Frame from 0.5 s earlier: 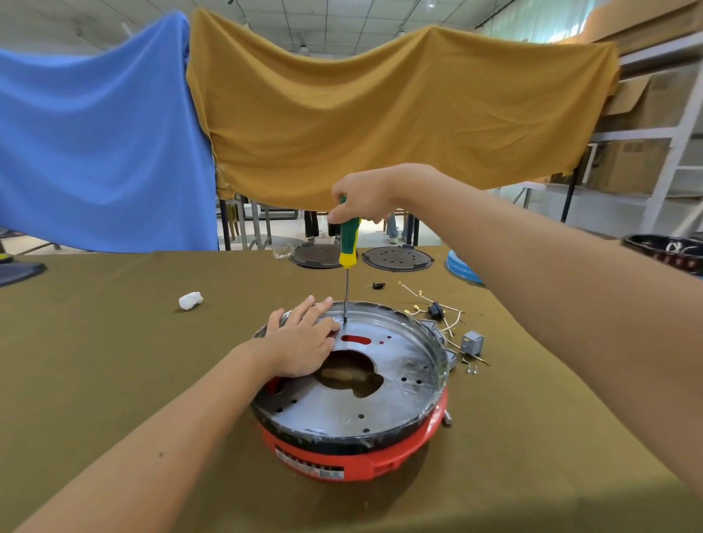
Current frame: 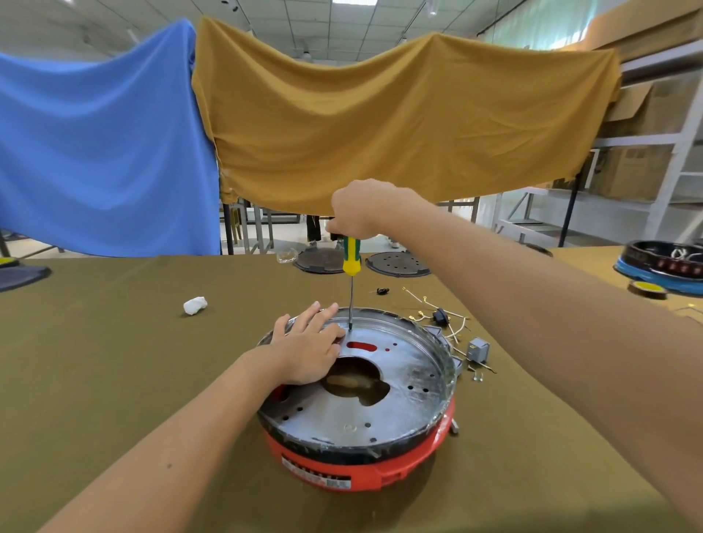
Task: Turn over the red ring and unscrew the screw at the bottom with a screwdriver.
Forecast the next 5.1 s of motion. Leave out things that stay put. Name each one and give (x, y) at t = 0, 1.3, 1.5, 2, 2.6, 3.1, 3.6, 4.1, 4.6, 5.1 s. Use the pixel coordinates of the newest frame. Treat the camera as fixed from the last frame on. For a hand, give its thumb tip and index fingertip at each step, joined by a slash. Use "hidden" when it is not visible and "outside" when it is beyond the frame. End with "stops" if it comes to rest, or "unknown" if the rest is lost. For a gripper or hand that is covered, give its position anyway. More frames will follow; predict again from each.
right hand: (330, 218)/(357, 222) (347, 238)/(337, 231) (340, 216)/(373, 218) (351, 226)/(374, 223) (367, 233)/(349, 236) (357, 240)/(344, 232) (341, 239)/(349, 228) (338, 231)/(342, 231) (343, 234)/(356, 231) (347, 229)/(369, 227)

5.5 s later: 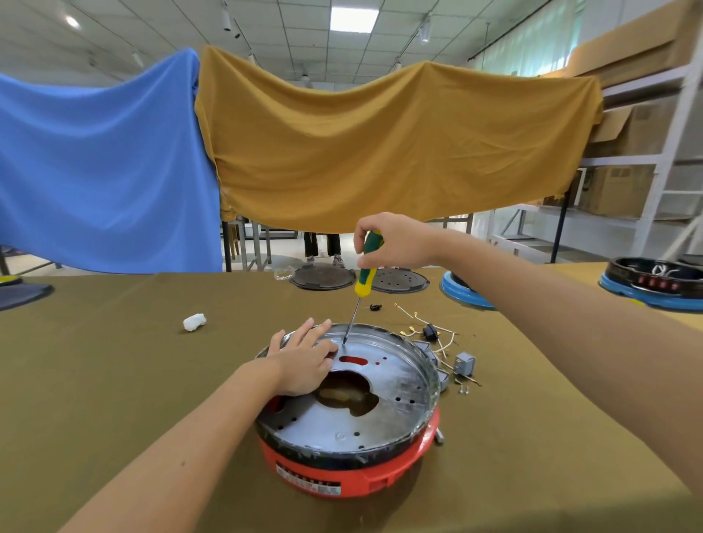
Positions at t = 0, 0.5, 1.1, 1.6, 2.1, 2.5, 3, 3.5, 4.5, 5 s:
green and yellow screwdriver: (364, 287) (398, 293) (390, 329) (393, 327) (409, 303) (436, 307) (417, 324) (482, 363) (449, 356) (476, 304)
round metal pan with holes: (347, 393) (347, 393) (346, 399) (352, 404) (352, 403) (352, 407) (352, 407) (350, 400) (295, 335) (225, 318)
red plastic ring: (351, 479) (351, 479) (351, 479) (351, 479) (351, 479) (351, 479) (351, 479) (351, 479) (349, 420) (367, 340)
small dark screw: (344, 341) (330, 316) (319, 334) (320, 327) hidden hidden hidden hidden hidden hidden
left hand: (328, 353)/(339, 347) (324, 346)/(321, 321) (318, 335)/(320, 345) (315, 325)/(320, 338) (312, 324)/(323, 327) (323, 330)/(337, 323) (392, 348)/(399, 340) (282, 363)/(276, 333) (212, 363)/(220, 358) (171, 388)/(176, 374)
right hand: (356, 259)/(361, 250) (421, 278)/(426, 274) (412, 312)/(415, 314) (419, 313)/(420, 316) (434, 310)/(437, 313) (430, 324)/(424, 315) (394, 344)/(398, 351) (470, 380)/(477, 386) (416, 371)/(426, 380) (434, 336)/(452, 325)

